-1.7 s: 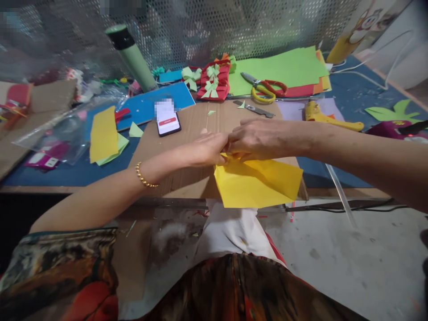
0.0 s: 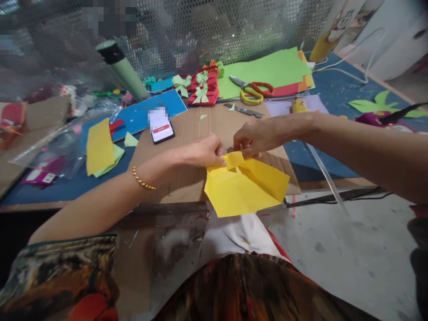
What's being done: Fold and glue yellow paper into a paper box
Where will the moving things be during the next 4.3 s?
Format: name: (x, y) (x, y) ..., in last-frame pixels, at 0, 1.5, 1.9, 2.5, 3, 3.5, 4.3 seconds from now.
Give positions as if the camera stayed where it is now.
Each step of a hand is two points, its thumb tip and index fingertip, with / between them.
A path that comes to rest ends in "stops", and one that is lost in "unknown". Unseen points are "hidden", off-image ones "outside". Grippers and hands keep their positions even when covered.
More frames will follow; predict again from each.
folded yellow paper box: (244, 185) (229, 159) (224, 147) (225, 150) stops
left hand: (221, 166)/(217, 161) (206, 143)/(213, 140) (201, 140)/(209, 136) (200, 143)/(210, 139) (204, 145)/(213, 140) (204, 149)/(211, 148) (208, 150)/(215, 147)
right hand: (244, 154)/(241, 157) (228, 122)/(221, 128) (226, 133)/(226, 130) (228, 129)/(224, 130) (229, 127)/(222, 124) (228, 132)/(223, 132) (228, 128)/(223, 131)

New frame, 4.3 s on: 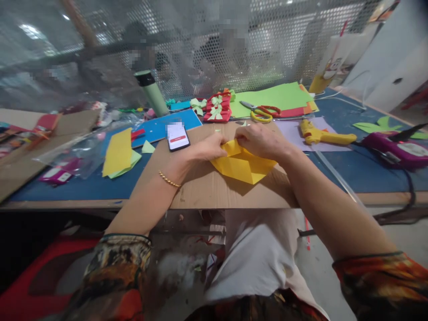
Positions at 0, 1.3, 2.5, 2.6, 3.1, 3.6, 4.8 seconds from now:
folded yellow paper box: (242, 163) (244, 172) (244, 167) (242, 167) (242, 169) (248, 167) (241, 162)
left hand: (224, 159)/(231, 157) (227, 158)/(228, 156) (210, 144)/(212, 145) (182, 134)/(191, 131) (162, 129)/(172, 121) unknown
right hand: (244, 140)/(238, 143) (241, 151)/(238, 152) (235, 148)/(239, 151) (235, 149)/(239, 151) (234, 149)/(237, 152) (236, 144)/(237, 146) (244, 144)/(241, 142)

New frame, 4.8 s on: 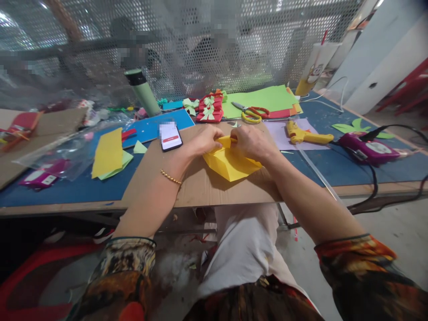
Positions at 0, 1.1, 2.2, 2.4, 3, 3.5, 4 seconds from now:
folded yellow paper box: (231, 160) (230, 164) (226, 162) (226, 162) (226, 165) (221, 168) (226, 169)
right hand: (234, 143)/(231, 141) (231, 141)/(230, 141) (231, 141)/(228, 142) (232, 141)/(227, 142) (230, 143)/(223, 139) (231, 134)/(226, 143) (227, 146)/(227, 146)

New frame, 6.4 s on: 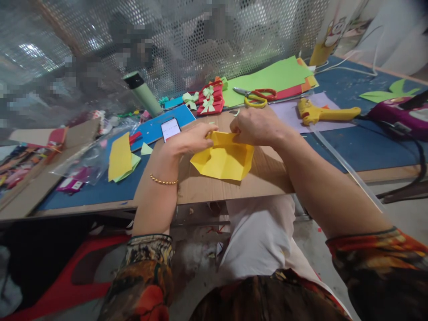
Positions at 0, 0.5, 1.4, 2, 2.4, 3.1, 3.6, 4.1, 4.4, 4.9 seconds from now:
left hand: (210, 144)/(221, 138) (216, 144)/(223, 142) (211, 146)/(211, 148) (210, 146)/(210, 146) (210, 146)/(210, 147) (210, 146)/(208, 147) (211, 141)/(204, 146) (213, 141)/(215, 141) (209, 140)/(214, 141) (212, 145)/(211, 144)
right hand: (239, 138)/(236, 137) (237, 136)/(233, 134) (227, 138)/(221, 135) (223, 140)/(222, 135) (223, 139)/(220, 134) (220, 138)/(220, 134) (217, 136)/(219, 133) (221, 137)/(221, 141) (223, 137)/(222, 137) (224, 138)/(225, 139)

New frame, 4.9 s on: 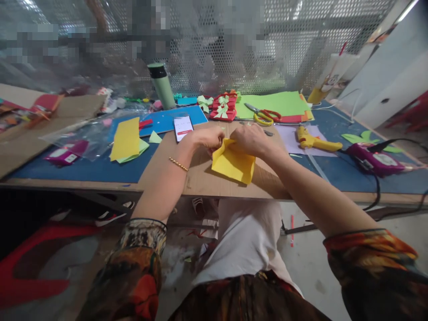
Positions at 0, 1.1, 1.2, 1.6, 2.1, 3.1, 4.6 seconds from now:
folded yellow paper box: (234, 162) (245, 143) (245, 143) (246, 138) (245, 135) (247, 134) (249, 127)
left hand: (222, 147)/(223, 146) (237, 120)/(238, 131) (237, 120)/(240, 131) (255, 124)/(257, 92) (234, 105)/(243, 113) (237, 102)/(244, 108) (233, 108)/(245, 105)
right hand: (233, 144)/(233, 145) (252, 116)/(263, 126) (252, 117)/(265, 127) (258, 109)/(266, 124) (252, 109)/(253, 125) (258, 105)/(256, 122) (262, 105)/(260, 124)

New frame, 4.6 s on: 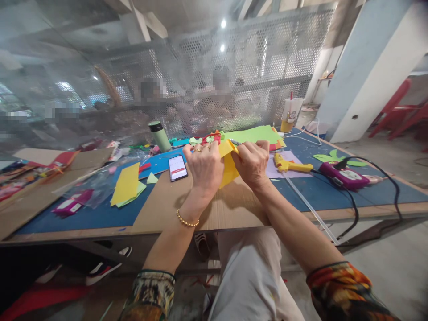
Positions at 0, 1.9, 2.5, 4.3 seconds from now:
folded yellow paper box: (228, 163) (224, 160) (232, 152) (244, 139)
left hand: (212, 151)/(221, 147) (219, 141)/(222, 147) (217, 119)/(220, 133) (237, 155)/(232, 159)
right hand: (234, 146)/(237, 159) (225, 155)/(225, 156) (231, 142)/(231, 146) (245, 142)/(245, 144)

